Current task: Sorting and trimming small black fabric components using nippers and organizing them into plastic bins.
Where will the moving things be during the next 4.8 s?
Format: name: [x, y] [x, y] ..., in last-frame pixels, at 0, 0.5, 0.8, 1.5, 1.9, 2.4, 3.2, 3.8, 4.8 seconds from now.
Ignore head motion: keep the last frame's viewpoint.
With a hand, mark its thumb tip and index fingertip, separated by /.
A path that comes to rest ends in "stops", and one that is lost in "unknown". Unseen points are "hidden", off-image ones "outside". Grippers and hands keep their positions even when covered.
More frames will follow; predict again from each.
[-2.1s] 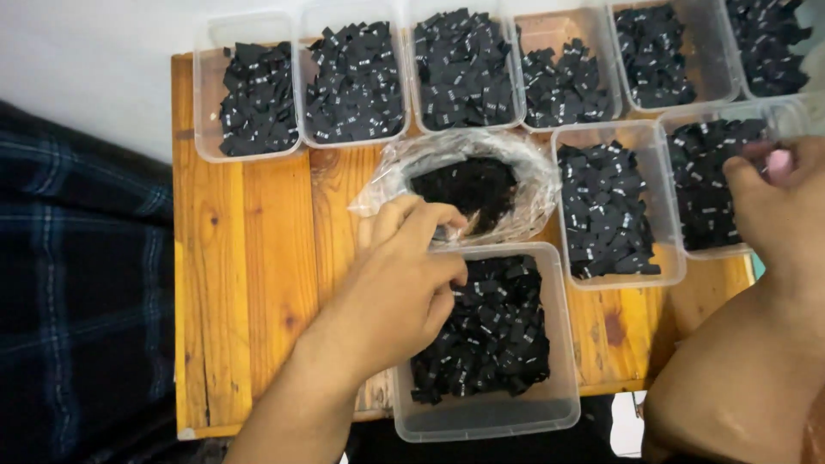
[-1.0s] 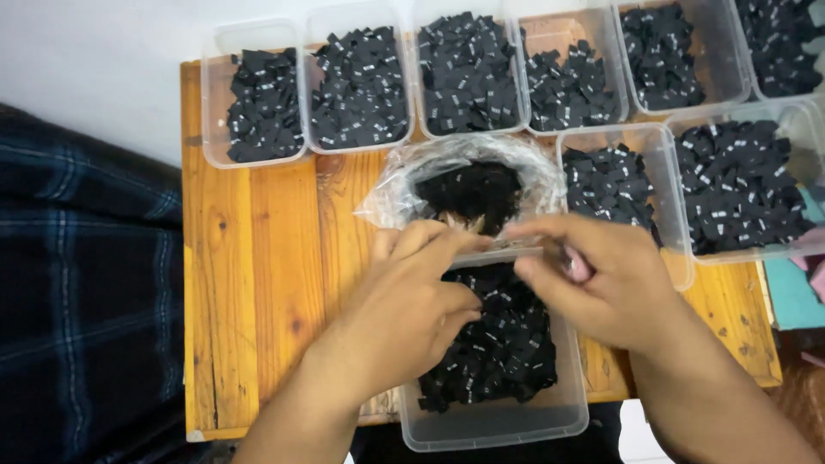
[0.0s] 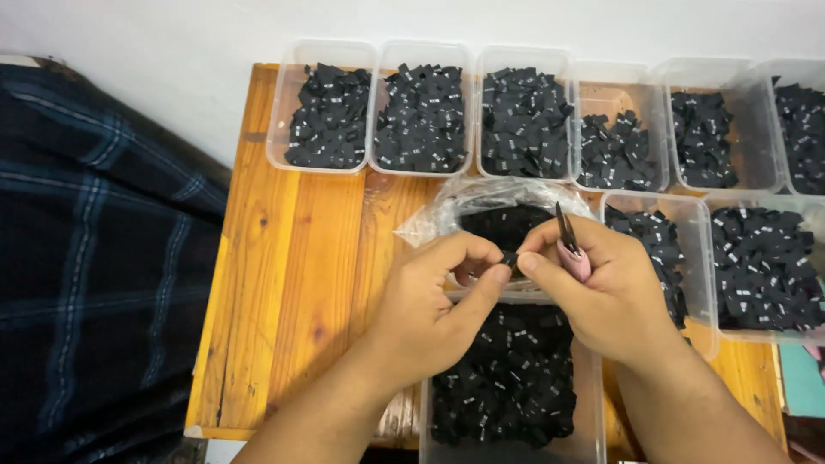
pink-handled thread nippers: [571, 253] [581, 267] [588, 260] [584, 262] [582, 271] [593, 261] [572, 266] [537, 271] [533, 279]
small black fabric label: [509, 259] [520, 276] [524, 272] [520, 269] [522, 275] [527, 272] [524, 270] [493, 247] [497, 253]
left hand: [501, 269]/[505, 272] [515, 283]/[514, 292] [517, 283]/[512, 292] [509, 281]/[511, 244] [511, 283]/[512, 242] [513, 286]/[514, 241] [521, 288]/[532, 284] [485, 256]/[489, 243] [486, 263]/[492, 248]
right hand: [526, 258]/[528, 267] [531, 271]/[529, 277] [539, 262]/[538, 267] [537, 264]/[532, 268] [535, 278]/[533, 272] [545, 265]/[540, 268] [531, 275]/[528, 282] [520, 285]/[507, 242] [515, 289]/[502, 253]

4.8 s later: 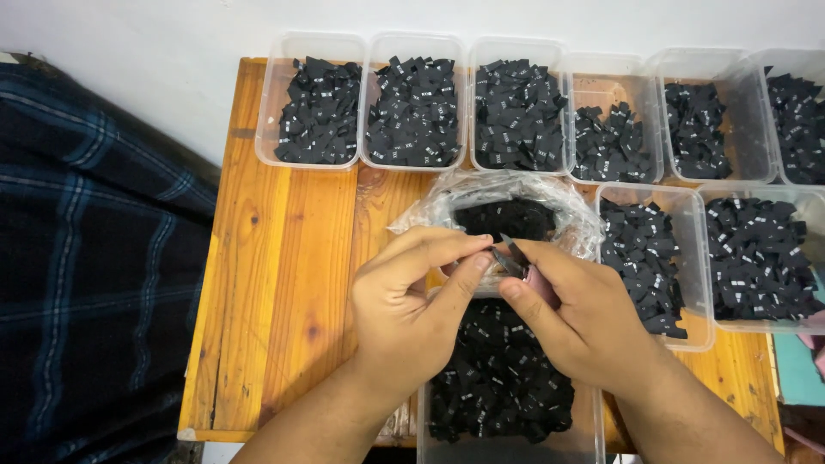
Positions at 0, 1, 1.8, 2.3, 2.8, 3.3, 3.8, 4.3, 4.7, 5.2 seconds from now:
left hand: [480, 258]/[486, 242] [475, 252]/[483, 245] [476, 253]/[483, 250] [480, 258]/[485, 247] [484, 261]/[486, 265] [483, 264]/[488, 267] [484, 264]/[488, 262] [483, 265]/[486, 259] [486, 267]/[489, 262] [488, 270]/[491, 264]
right hand: [510, 284]/[496, 247] [522, 275]/[500, 261] [519, 278]/[506, 263] [524, 274]/[509, 274] [525, 278]/[502, 279] [524, 281]/[503, 279] [523, 276]/[518, 298] [525, 277]/[523, 296] [526, 277]/[517, 290] [527, 279]/[515, 290]

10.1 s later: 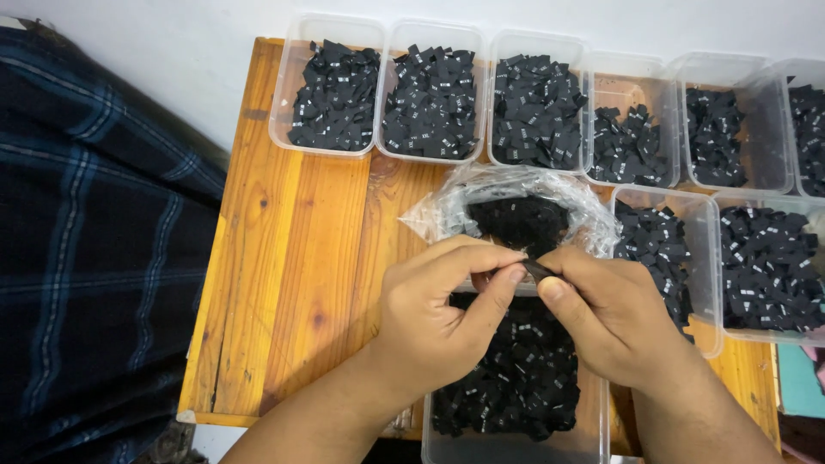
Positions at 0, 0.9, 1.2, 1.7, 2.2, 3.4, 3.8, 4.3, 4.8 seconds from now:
pink-handled thread nippers: [549, 273] [542, 274] [565, 259] [598, 268] [605, 273] [616, 253] [605, 259] [699, 217] [772, 214]
small black fabric label: [525, 260] [522, 260] [532, 255] [535, 259] [547, 285] [543, 266] [539, 264] [633, 205] hidden
left hand: [517, 268]/[520, 262] [518, 268]/[522, 271] [515, 260]/[524, 251] [520, 265]/[528, 258] [537, 280]/[555, 299] [527, 278]/[532, 232] [526, 276]/[522, 227] [511, 264]/[510, 233] [535, 271]/[540, 277]
right hand: [550, 282]/[533, 289] [548, 279]/[544, 301] [567, 264]/[553, 281] [551, 269]/[546, 257] [557, 290]/[546, 281] [563, 257]/[551, 259] [552, 265]/[551, 268] [647, 208]/[648, 232] [743, 220]/[755, 243]

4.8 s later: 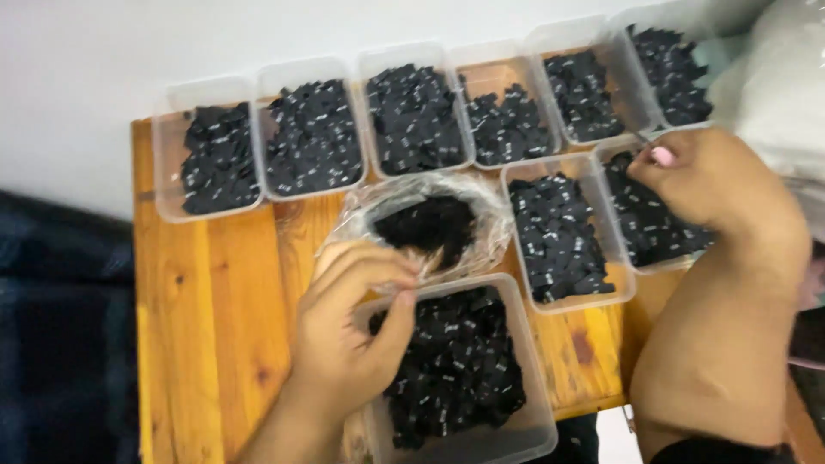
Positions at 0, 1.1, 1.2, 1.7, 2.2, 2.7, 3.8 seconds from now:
pink-handled thread nippers: [657, 153] [509, 251] [507, 257] [524, 261] [522, 257] [506, 262] [484, 260]
small black fabric label: hidden hidden hidden [440, 273] [448, 280] [437, 280] [420, 263]
left hand: [406, 284]/[413, 288] [446, 322]/[435, 341] [451, 327]/[446, 334] [426, 290]/[427, 287] [436, 294]/[440, 290] [435, 292]/[433, 275] [412, 279]/[409, 263]
right hand: [635, 166]/[654, 184] [470, 247]/[447, 239] [468, 257]/[446, 253] [479, 270]/[463, 271] [465, 269]/[465, 271] [449, 276]/[450, 279] [466, 274]/[440, 248]

